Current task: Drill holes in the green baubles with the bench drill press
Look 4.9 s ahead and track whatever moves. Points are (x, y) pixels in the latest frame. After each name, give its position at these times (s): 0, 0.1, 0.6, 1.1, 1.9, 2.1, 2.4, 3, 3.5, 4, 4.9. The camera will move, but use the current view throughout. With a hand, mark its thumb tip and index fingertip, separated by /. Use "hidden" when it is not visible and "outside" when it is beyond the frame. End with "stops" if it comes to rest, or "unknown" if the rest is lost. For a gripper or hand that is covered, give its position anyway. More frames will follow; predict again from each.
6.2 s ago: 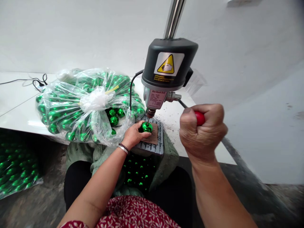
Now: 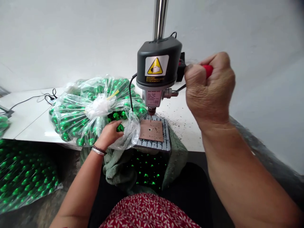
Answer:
drill press feed lever with red knob: (207, 71) (208, 70) (207, 70) (207, 70) (207, 74) (205, 84) (203, 94) (197, 105) (190, 120) (208, 66) (208, 69)
shiny green bauble: (120, 128) (121, 119) (138, 123) (146, 123) (150, 126) (150, 126) (151, 126) (151, 127) (151, 127) (147, 139) hidden
left hand: (121, 132)/(123, 123) (125, 123)/(123, 114) (138, 122)/(137, 123) (150, 123)/(146, 121) (154, 131)/(148, 121) (154, 131)/(148, 121) (154, 131)/(148, 121) (154, 131)/(148, 121) (155, 131)/(149, 123) (148, 146)/(148, 135) (124, 120)/(120, 116)
right hand: (191, 66)/(195, 72) (191, 65)/(197, 72) (188, 65)/(198, 71) (189, 63)/(199, 72) (190, 67)/(196, 75) (189, 76)/(196, 83) (187, 87)/(193, 92) (187, 99)/(187, 103) (181, 110)/(184, 111) (190, 63)/(196, 71) (191, 64)/(196, 72)

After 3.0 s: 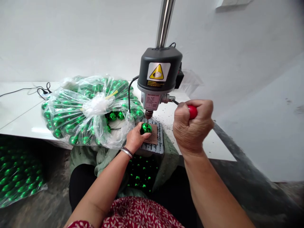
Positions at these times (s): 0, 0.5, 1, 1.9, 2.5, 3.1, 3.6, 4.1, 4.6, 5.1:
drill press feed lever with red knob: (192, 111) (184, 124) (203, 77) (203, 80) (202, 79) (202, 80) (200, 92) (199, 98) (196, 107) (192, 115)
shiny green bauble: (146, 129) (146, 130) (141, 141) hidden hidden hidden hidden hidden hidden hidden
shiny green bauble: hidden hidden hidden hidden (139, 127) (144, 127) (146, 128) stops
left hand: (149, 134)/(144, 124) (150, 134)/(145, 125) (143, 148)/(143, 136) (120, 121)/(117, 116) (142, 128)/(141, 125) (147, 131)/(143, 122) (149, 134)/(145, 123) (149, 134)/(146, 123) stops
right hand: (183, 104)/(183, 109) (177, 114)/(179, 116) (188, 72)/(193, 80) (189, 73)/(193, 81) (187, 74)/(194, 80) (187, 74)/(194, 79) (186, 84)/(193, 89) (187, 92)/(190, 96) (185, 100)/(188, 103) (180, 109)/(183, 111)

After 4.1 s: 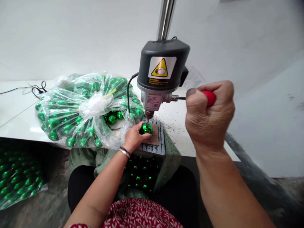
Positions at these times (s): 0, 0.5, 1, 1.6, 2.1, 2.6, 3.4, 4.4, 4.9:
drill press feed lever with red knob: (208, 98) (204, 108) (199, 117) (195, 122) (214, 77) (213, 81) (211, 82) (211, 86) (208, 97)
shiny green bauble: (146, 129) (147, 129) (147, 129) (147, 129) (144, 146) hidden hidden hidden hidden
shiny green bauble: hidden hidden hidden hidden hidden hidden (135, 128) (146, 128) (146, 128)
left hand: (150, 135)/(146, 123) (150, 135)/(146, 124) (150, 135)/(147, 124) (150, 135)/(146, 125) (145, 155)/(147, 138) (116, 124)/(116, 116) (135, 125)/(136, 126) (150, 133)/(144, 122) (150, 132)/(144, 122)
right hand: (193, 91)/(196, 96) (191, 100)/(194, 103) (184, 110)/(188, 112) (183, 113)/(186, 114) (195, 71)/(199, 80) (195, 72)/(200, 81) (191, 74)/(200, 83) (191, 76)/(199, 84) (194, 88)/(198, 95)

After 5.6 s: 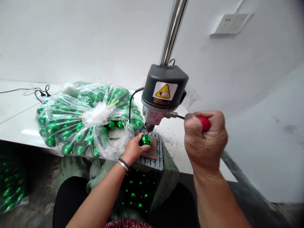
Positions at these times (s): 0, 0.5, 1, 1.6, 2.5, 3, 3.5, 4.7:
drill press feed lever with red knob: (203, 124) (203, 126) (200, 132) (192, 142) (207, 110) (209, 111) (209, 113) (209, 114)
shiny green bauble: (145, 141) (146, 142) (146, 142) (146, 141) (143, 160) hidden hidden hidden
shiny green bauble: hidden hidden hidden hidden hidden hidden (116, 130) (145, 141)
left hand: (149, 147)/(144, 134) (148, 148)/(146, 136) (148, 148)/(146, 136) (149, 148)/(146, 137) (145, 171)/(146, 155) (113, 126)/(113, 122) (118, 134)/(115, 129) (148, 146)/(144, 136)
right hand: (190, 115)/(193, 120) (187, 118)/(191, 122) (185, 124)/(188, 127) (179, 136)/(183, 135) (193, 104)/(195, 109) (192, 104)/(195, 108) (198, 104)/(199, 112) (197, 105)/(202, 113)

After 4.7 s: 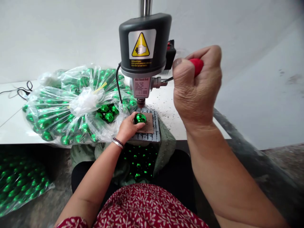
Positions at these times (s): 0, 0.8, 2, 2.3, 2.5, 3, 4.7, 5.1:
drill press feed lever with red knob: (196, 66) (191, 85) (195, 66) (199, 52) (198, 53) (198, 54) hidden (193, 69)
shiny green bauble: (140, 119) (141, 120) (139, 120) (138, 136) (130, 158) hidden hidden hidden
left hand: (143, 123)/(139, 115) (145, 124)/(140, 115) (144, 125)/(140, 117) (140, 143)/(140, 130) (130, 140)/(129, 128) (110, 121)/(111, 113) unknown
right hand: (183, 59)/(189, 68) (179, 78)/(181, 82) (177, 65)/(181, 72) (181, 49)/(184, 56) (181, 50)/(183, 55) (181, 52)/(182, 57) unknown

